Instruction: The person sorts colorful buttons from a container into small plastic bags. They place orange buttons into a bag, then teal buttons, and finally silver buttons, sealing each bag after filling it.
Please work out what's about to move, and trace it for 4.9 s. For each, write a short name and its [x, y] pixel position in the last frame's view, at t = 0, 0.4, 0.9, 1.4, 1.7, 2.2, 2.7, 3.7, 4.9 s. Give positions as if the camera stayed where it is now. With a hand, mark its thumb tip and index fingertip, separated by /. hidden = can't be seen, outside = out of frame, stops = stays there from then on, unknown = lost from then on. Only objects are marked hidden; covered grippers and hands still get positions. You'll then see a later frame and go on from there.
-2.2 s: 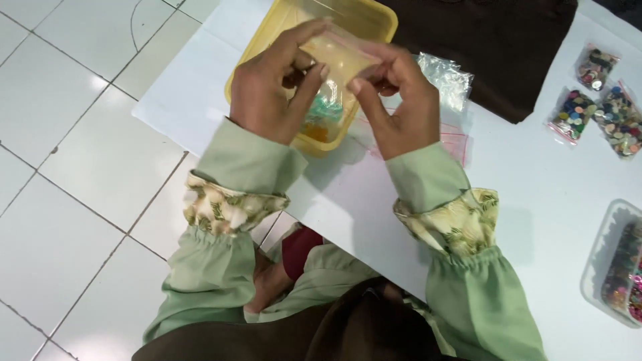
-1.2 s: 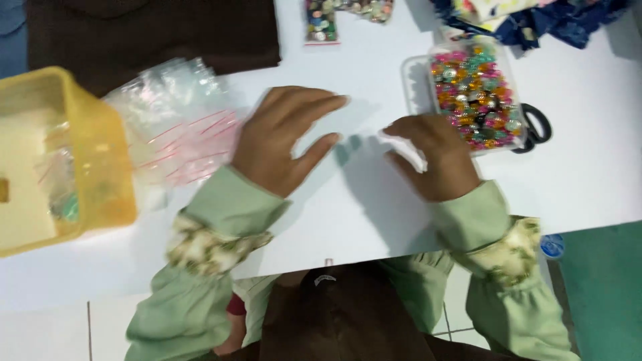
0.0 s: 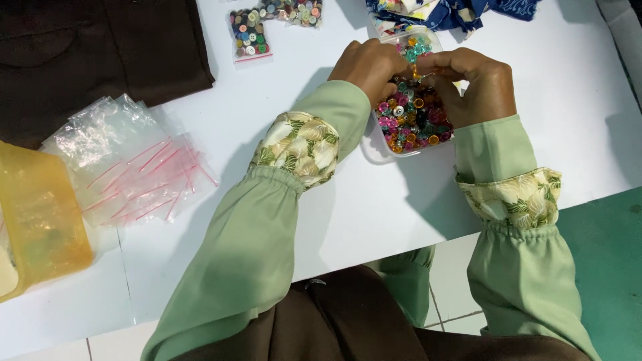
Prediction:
left hand: [390, 86]/[400, 77] [385, 82]/[398, 85] [399, 65]/[409, 55] [377, 83]/[387, 70] [366, 79]/[369, 83] [365, 81]/[369, 69] [277, 121]/[280, 113] [389, 86]/[404, 81] [405, 105]/[417, 94]
right hand: [430, 74]/[420, 62] [404, 98]/[399, 85] [402, 98]/[396, 81] [398, 91]/[389, 83] [390, 100]/[377, 98] [396, 92]/[389, 85] [292, 137]/[295, 138] [410, 113]/[403, 96] [412, 124]/[408, 117]

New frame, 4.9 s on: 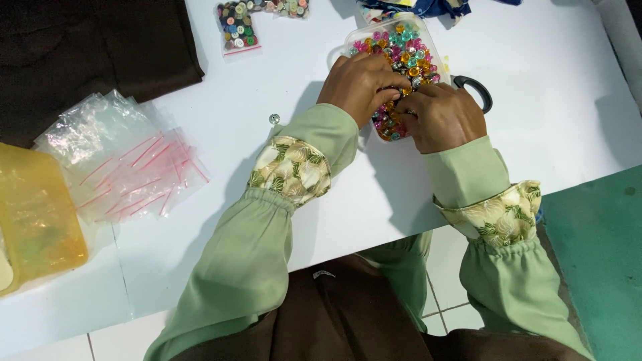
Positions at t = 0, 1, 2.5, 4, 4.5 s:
left hand: [396, 95]/[408, 84] [288, 101]/[291, 90] [287, 133]/[279, 127] [273, 129]/[270, 133] [271, 133]/[270, 105]
right hand: [404, 114]/[400, 108] [328, 119]/[323, 118] [303, 112]/[295, 112] [285, 121]/[283, 125] [298, 134]/[291, 114]

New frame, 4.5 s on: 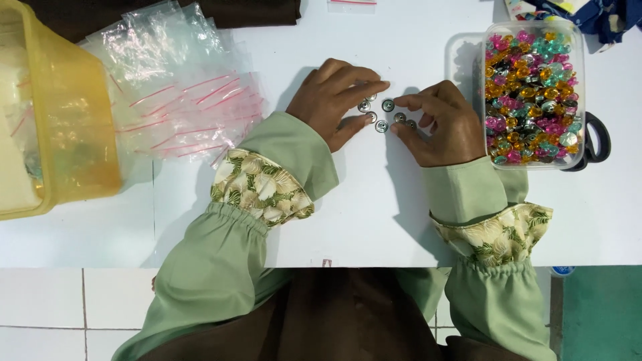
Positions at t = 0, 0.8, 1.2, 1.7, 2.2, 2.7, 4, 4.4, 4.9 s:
silver button: [381, 126] [381, 126] [381, 126] [381, 126] [381, 126] [381, 126] [381, 126] [381, 126] [380, 104]
silver button: hidden [375, 103] [375, 103] [375, 103] [376, 110] [397, 97] stops
silver button: hidden [367, 113] [367, 113] [367, 113] [367, 113] [367, 113] [381, 83] stops
left hand: [368, 116]/[387, 86] [366, 114]/[383, 87] [362, 106]/[377, 89] [364, 118]/[388, 87] [363, 116]/[384, 87] [362, 113]/[383, 88] [353, 104]/[370, 80] [348, 97]/[352, 88] [354, 92]/[356, 88]
right hand: [394, 125]/[397, 101] [386, 99]/[381, 87] [392, 96]/[385, 91] [403, 81]/[392, 73] [383, 109]/[383, 102] [401, 90]/[399, 87] [393, 74]/[385, 63] [382, 107]/[388, 95] [378, 94]/[379, 90]

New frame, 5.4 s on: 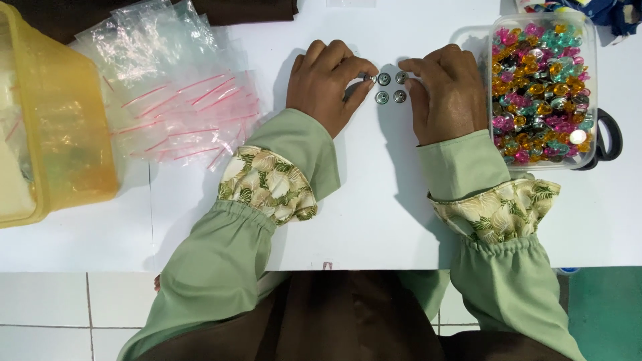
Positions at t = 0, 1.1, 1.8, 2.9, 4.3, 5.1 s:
left hand: [369, 81]/[371, 75] [369, 96]/[368, 97] [347, 89]/[348, 86] [348, 83]/[350, 77] [364, 101]/[363, 70] [357, 92]/[356, 81]
right hand: [414, 76]/[403, 59] [409, 80]/[399, 64] [413, 81]/[399, 64] [414, 78]/[402, 79] [411, 85]/[402, 65] [401, 95]/[400, 80]

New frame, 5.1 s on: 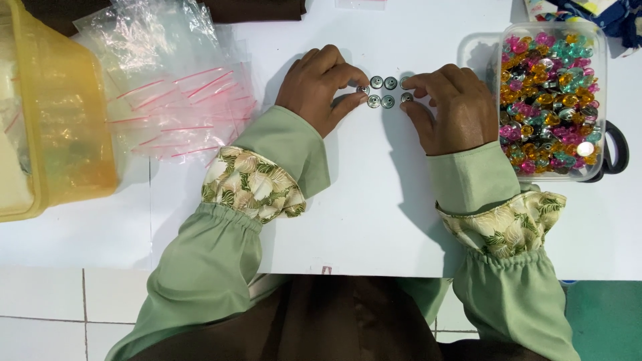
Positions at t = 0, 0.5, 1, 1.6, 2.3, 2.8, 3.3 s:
left hand: [364, 94]/[363, 84] [369, 104]/[362, 81] [381, 111]/[380, 67] [381, 108]/[382, 82] [371, 110]/[363, 83] [368, 106]/[357, 82] [367, 105]/[357, 89]
right hand: [408, 100]/[408, 84] [405, 101]/[408, 72] [391, 103]/[398, 67] [391, 100]/[392, 76] [415, 104]/[410, 81] [406, 105]/[407, 76] [403, 105]/[407, 80]

